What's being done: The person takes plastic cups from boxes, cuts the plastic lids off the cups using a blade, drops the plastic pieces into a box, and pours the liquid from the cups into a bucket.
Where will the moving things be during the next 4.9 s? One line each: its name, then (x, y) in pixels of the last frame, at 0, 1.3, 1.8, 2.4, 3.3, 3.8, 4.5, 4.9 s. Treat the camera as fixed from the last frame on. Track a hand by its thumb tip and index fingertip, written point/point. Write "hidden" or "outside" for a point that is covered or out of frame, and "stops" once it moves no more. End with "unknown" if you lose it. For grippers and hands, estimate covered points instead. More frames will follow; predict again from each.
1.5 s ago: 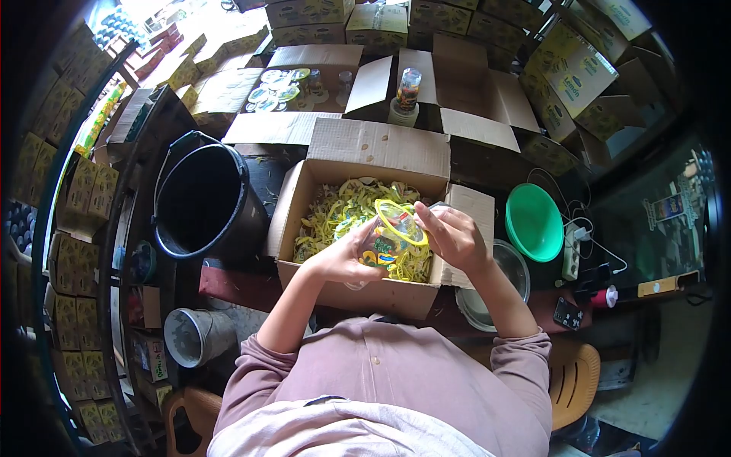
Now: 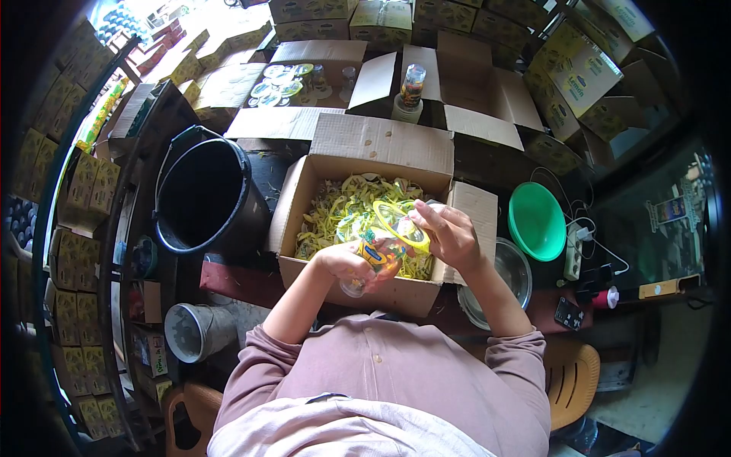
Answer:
clear plastic cup with yellow rim: (384, 248) (388, 222) (386, 238) (385, 236) (394, 245) (389, 245) stops
small metal blade: (405, 217) (444, 209) (430, 227) (429, 234) (435, 226) (431, 227) stops
left hand: (375, 279)/(397, 266) (392, 253)/(369, 196) (400, 272)/(389, 210) (404, 266)/(387, 209) (407, 278)/(400, 221) (398, 275)/(399, 220) stops
right hand: (416, 224)/(418, 200) (439, 228)/(447, 214) (425, 241)/(432, 231) (425, 242)/(431, 234) (432, 240)/(437, 228) (428, 240)/(434, 229) stops

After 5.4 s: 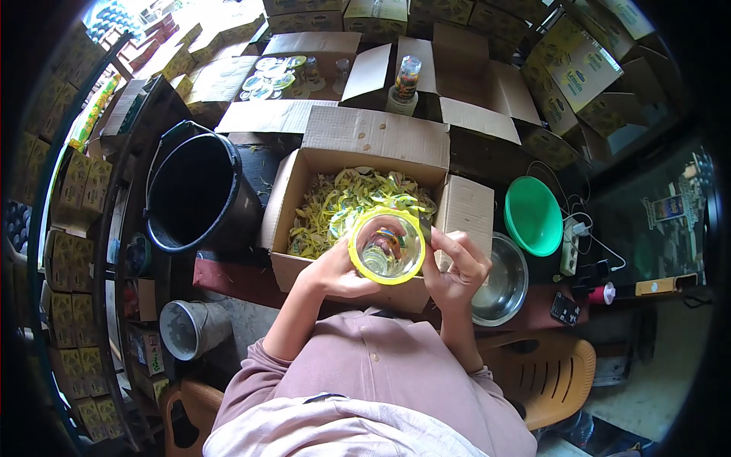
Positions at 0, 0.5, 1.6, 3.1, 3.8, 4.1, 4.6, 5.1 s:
clear plastic cup with yellow rim: (384, 249) (380, 245) (383, 252) (385, 229) (390, 237) stops
left hand: (385, 280)/(398, 230) (380, 275)/(394, 228) (387, 291)/(398, 235) (402, 260)/(387, 205) (400, 267)/(394, 213) (399, 271)/(396, 218) (396, 274)/(396, 221) (405, 271)/(386, 209)

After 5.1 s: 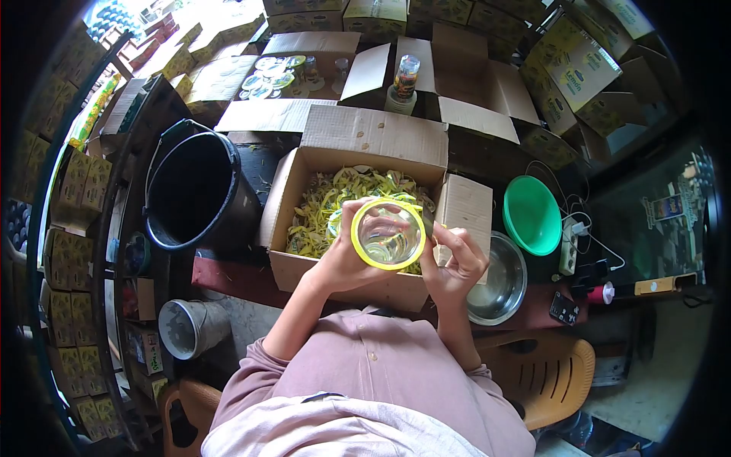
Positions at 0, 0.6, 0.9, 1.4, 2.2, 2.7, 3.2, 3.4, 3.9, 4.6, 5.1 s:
clear plastic cup with yellow rim: (387, 236) (388, 226) (395, 234) (397, 242) (387, 242) (392, 251) (385, 243) (391, 247) (384, 239) (389, 243) (392, 244)
small metal blade: (428, 223) (433, 228) (436, 219) (433, 217) (431, 230) (429, 224) (430, 238) (434, 228) (431, 238) (435, 234) (438, 234)
left hand: (403, 268)/(384, 206) (399, 257)/(379, 199) (395, 264)/(361, 199) (396, 270)/(388, 201) (396, 274)/(391, 213) (395, 285)/(398, 226) (394, 278)/(396, 220) (395, 280)/(394, 222) (397, 267)/(390, 215) (398, 277)/(391, 212) (398, 277)/(391, 208)
right hand: (424, 238)/(431, 224) (427, 243)/(442, 225) (431, 238)/(442, 220) (429, 236)/(440, 218) (428, 244)/(436, 232) (428, 241)/(435, 225) (424, 251)/(434, 239) (426, 246)/(438, 234) (420, 253)/(433, 243) (428, 249)/(441, 239) (431, 249)/(443, 236)

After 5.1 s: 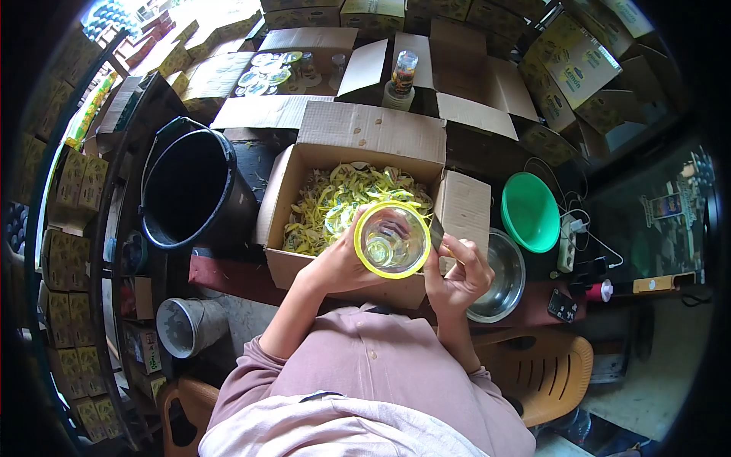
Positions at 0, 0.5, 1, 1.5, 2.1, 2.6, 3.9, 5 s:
clear plastic cup with yellow rim: (389, 242) (384, 241) (387, 255) (383, 228) (388, 232) (390, 236) (382, 238) (385, 246)
small metal blade: (436, 232) (427, 230) (423, 227) (432, 222) (433, 226) (437, 221) (422, 221) (422, 219)
left hand: (396, 276)/(388, 206) (393, 272)/(386, 210) (388, 286)/(395, 224) (395, 258)/(381, 196) (401, 263)/(384, 202) (398, 269)/(392, 209) (386, 268)/(388, 213) (386, 279)/(391, 220)
right hand: (430, 247)/(442, 234) (424, 245)/(432, 231) (423, 244)/(428, 230) (423, 236)/(436, 224) (424, 240)/(437, 229) (429, 238)/(440, 225) (420, 235)/(426, 221) (420, 237)/(426, 220)

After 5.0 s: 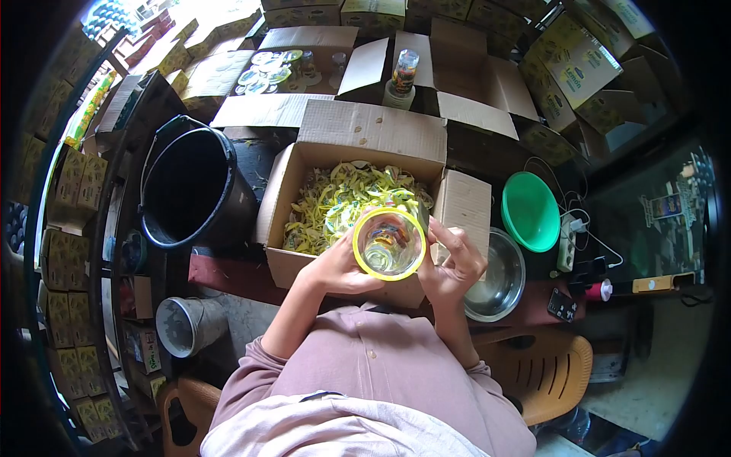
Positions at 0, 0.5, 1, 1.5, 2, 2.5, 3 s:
clear plastic cup with yellow rim: (387, 246) (374, 230) (384, 233) (388, 243) (379, 230) (383, 236) (382, 222)
small metal blade: (424, 218) (423, 235) (429, 229) (428, 213) (423, 234) (425, 224) (427, 222)
left hand: (388, 279)/(393, 219) (396, 270)/(382, 200) (394, 268)/(385, 205) (398, 279)/(393, 214) (403, 270)/(382, 200) (398, 267)/(388, 211) (399, 255)/(380, 191)
right hand: (422, 236)/(429, 219) (414, 249)/(429, 235) (419, 245)/(432, 230) (423, 236)/(433, 221) (414, 247)/(427, 236) (418, 241)/(428, 225) (421, 236)/(431, 223)

